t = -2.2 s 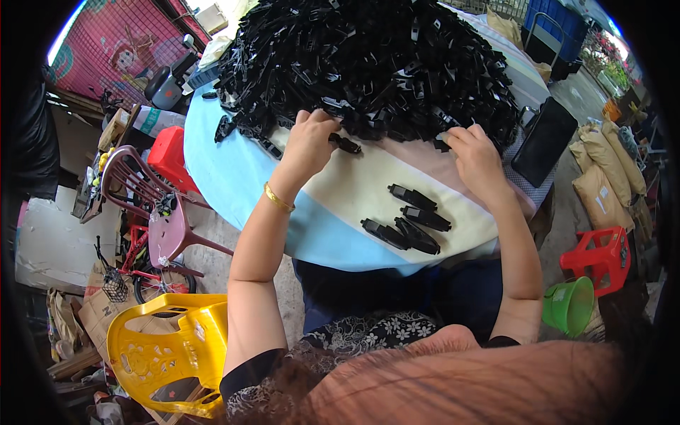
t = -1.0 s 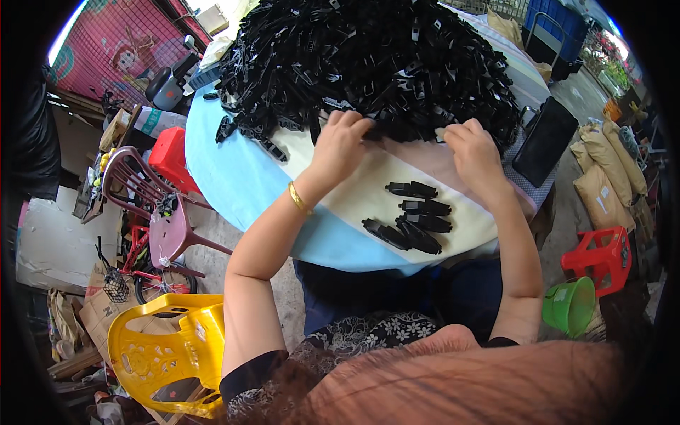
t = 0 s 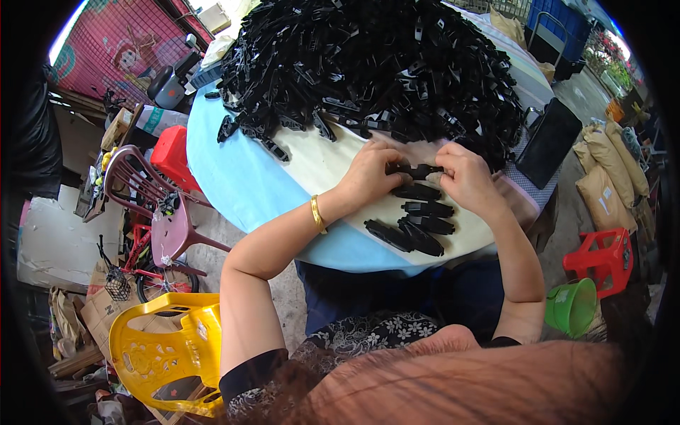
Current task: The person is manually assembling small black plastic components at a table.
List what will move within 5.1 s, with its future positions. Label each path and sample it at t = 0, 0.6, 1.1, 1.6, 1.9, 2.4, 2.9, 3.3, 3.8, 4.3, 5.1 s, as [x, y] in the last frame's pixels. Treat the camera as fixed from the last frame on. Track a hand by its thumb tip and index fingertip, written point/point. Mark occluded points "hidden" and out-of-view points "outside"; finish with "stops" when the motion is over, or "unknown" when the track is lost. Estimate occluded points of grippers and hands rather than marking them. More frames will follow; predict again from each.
black plastic clip: [408, 170] [421, 192] stops
black plastic clip: hidden hidden [385, 169] [404, 155] [412, 168] [414, 169] [411, 169] [407, 165] [414, 170] [409, 187] [409, 187]
small black plastic insert: hidden hidden [465, 156] [440, 156] [438, 154] [426, 156] [425, 159] [423, 162] hidden hidden hidden
small black plastic insert: hidden hidden hidden hidden hidden hidden hidden hidden hidden [443, 166] [443, 150]
left hand: [400, 178]/[400, 162] [358, 145]/[367, 131] [368, 169]/[380, 157] [391, 165]/[397, 152] [397, 175]/[403, 161] [401, 177]/[405, 162] [400, 178]/[404, 165] [398, 176]/[401, 163] [399, 178]/[397, 166] [372, 137]/[376, 122] [394, 164]/[406, 153]
right hand: [438, 176]/[435, 167] [457, 173]/[453, 165] [475, 160]/[465, 149] [454, 163]/[447, 154] [454, 161]/[444, 150] [447, 160]/[432, 148] [436, 171]/[425, 161] [441, 166]/[429, 158] [434, 173]/[424, 165] [458, 177]/[450, 165] [457, 160]/[447, 148]

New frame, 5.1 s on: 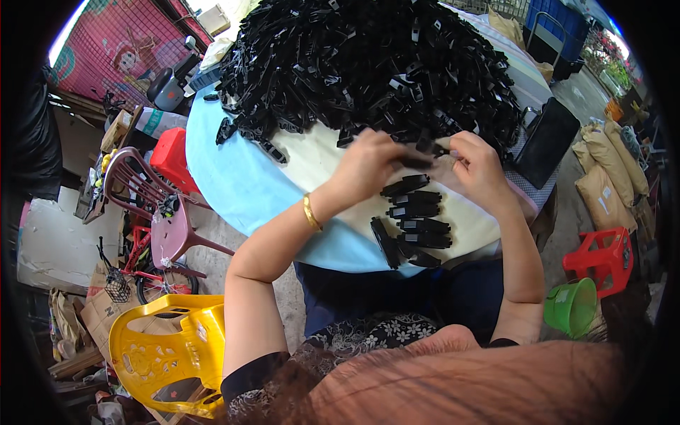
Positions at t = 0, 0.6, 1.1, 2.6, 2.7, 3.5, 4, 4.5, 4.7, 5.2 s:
black plastic clip: [412, 161] [414, 173] [422, 217] [422, 217] [422, 217] [422, 217] hidden hidden hidden hidden
black plastic clip: hidden hidden hidden [388, 171] [389, 179] [403, 187] [411, 218] stops
small black plastic insert: [441, 151] [436, 168] hidden hidden hidden hidden hidden hidden hidden hidden
small black plastic insert: hidden hidden hidden hidden hidden hidden hidden hidden [436, 179] [446, 169]
left hand: [391, 165]/[403, 154] [400, 176]/[401, 166] [397, 176]/[399, 165] [380, 168]/[390, 159] [378, 178]/[392, 162] [397, 197]/[398, 183] [260, 112]/[244, 112] [342, 118]/[320, 105] [355, 123]/[341, 105] [401, 182]/[407, 164]
right hand: [455, 160]/[445, 149] [453, 173]/[453, 167] [442, 180]/[431, 177] [438, 192]/[431, 177] [435, 191]/[430, 177] [428, 186]/[421, 179] [413, 177]/[398, 154] [411, 168]/[405, 155] [430, 192]/[428, 180] [445, 178]/[443, 155]

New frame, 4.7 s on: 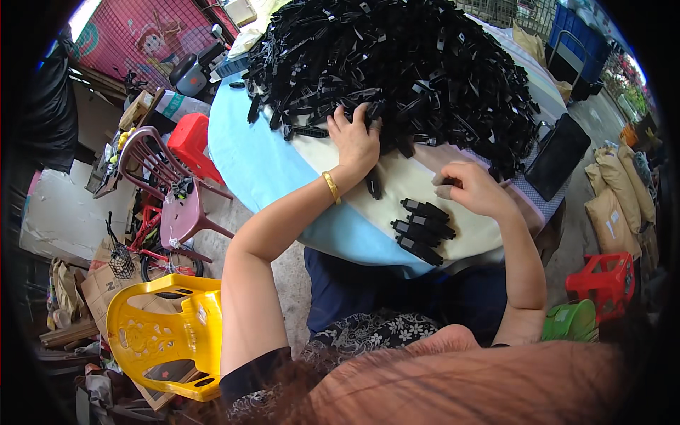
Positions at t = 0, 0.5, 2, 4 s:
black plastic clip: hidden [425, 175] [430, 208] [441, 227]
black plastic clip: [374, 182] hidden [374, 187] [426, 207]
left hand: [376, 122]/[364, 104] [416, 182]/[422, 166] [372, 187]/[389, 174] [375, 167]/[380, 155]
right hand: [443, 194]/[441, 182] [458, 182]/[457, 160] [448, 220]/[448, 206] [459, 198]/[453, 192]

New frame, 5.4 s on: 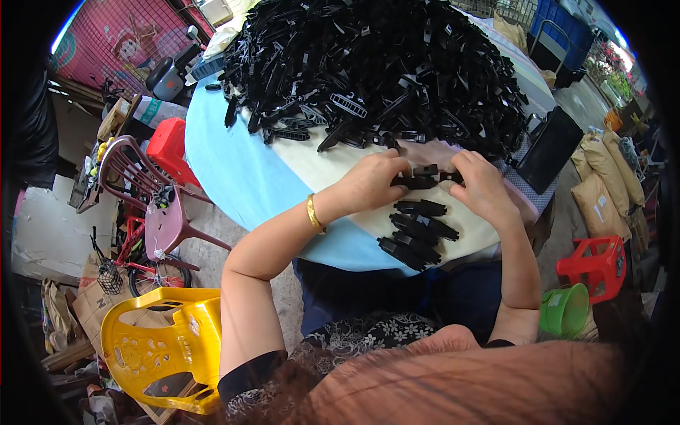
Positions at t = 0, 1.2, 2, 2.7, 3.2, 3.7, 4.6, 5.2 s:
black plastic clip: [413, 182] [419, 189] [414, 221] stops
black plastic clip: hidden hidden [374, 115] [414, 185] [414, 188] [416, 208] stops
black plastic clip: hidden hidden hidden hidden hidden [362, 136] [414, 174] [421, 196]
small black plastic insert: hidden hidden [433, 163] [432, 181] hidden hidden hidden hidden
small black plastic insert: hidden hidden [398, 158] [398, 158] [398, 158] [402, 161] [431, 172] hidden
left hand: [399, 191]/[405, 176] [403, 191]/[403, 181] [369, 121]/[377, 108] [392, 188]/[397, 177] [395, 190]/[400, 177] [360, 154]/[363, 133] [394, 180]/[394, 172] [341, 143]/[351, 137]
right hand: [454, 184]/[452, 172] [439, 192]/[436, 186] [438, 172]/[430, 157] [442, 191]/[437, 178] [434, 193]/[430, 188] [415, 168]/[401, 153] [442, 175]/[435, 169] [457, 150]/[451, 136]

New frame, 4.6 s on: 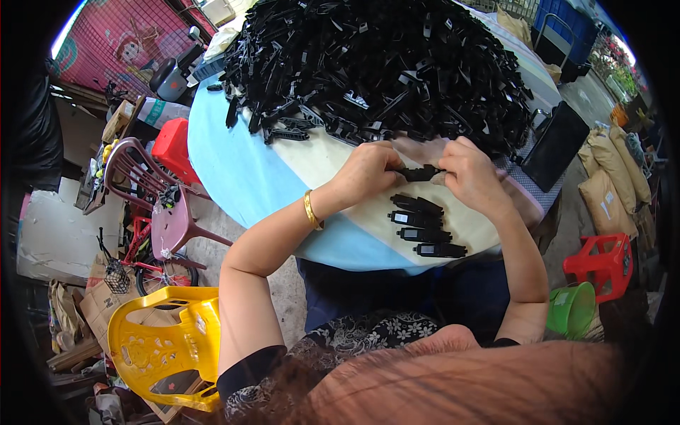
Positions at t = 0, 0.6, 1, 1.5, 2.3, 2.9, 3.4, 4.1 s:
black plastic clip: [415, 173] [422, 195] stops
small black plastic insert: hidden hidden hidden hidden [444, 155] [438, 172] hidden hidden
left hand: [396, 179]/[396, 170] [342, 141]/[352, 135] [410, 183]/[413, 168] [400, 181]/[406, 168] [407, 182]/[417, 164] [405, 179]/[407, 166] [415, 188]/[414, 175] [404, 145]/[399, 111]
right hand: [445, 173]/[437, 166] [461, 147]/[454, 133] [427, 142]/[420, 128] [431, 157]/[432, 153] [453, 164]/[441, 155] [451, 179]/[445, 169] [447, 180]/[440, 175] [462, 143]/[451, 128]

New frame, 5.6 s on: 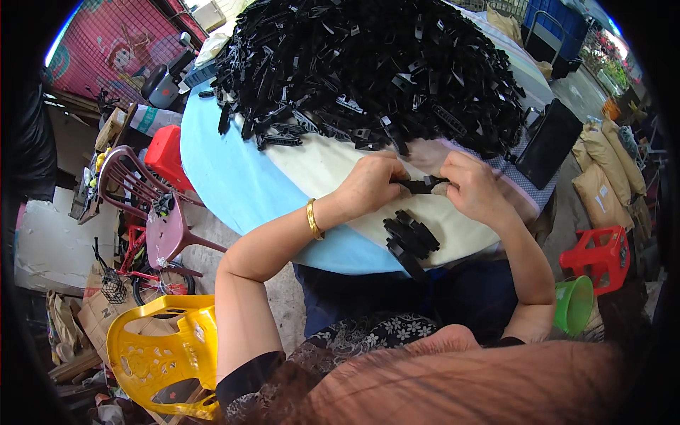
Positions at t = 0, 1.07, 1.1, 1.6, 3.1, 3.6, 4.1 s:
black plastic clip: [415, 185] [418, 210] stops
black plastic clip: hidden hidden hidden [412, 179] [422, 208] stops
black plastic clip: hidden hidden hidden hidden hidden [415, 104] [403, 171]
left hand: [397, 188]/[401, 179] [399, 168]/[405, 158] [400, 172]/[407, 163] [406, 191]/[408, 171] [405, 141]/[425, 123] [417, 113]/[420, 98] [391, 177]/[393, 164]
right hand: [447, 183]/[444, 179] [456, 120]/[450, 100] [455, 120]/[450, 100] [454, 155]/[453, 150] [427, 153]/[423, 140] [434, 154]/[434, 141] [435, 164]/[436, 161]

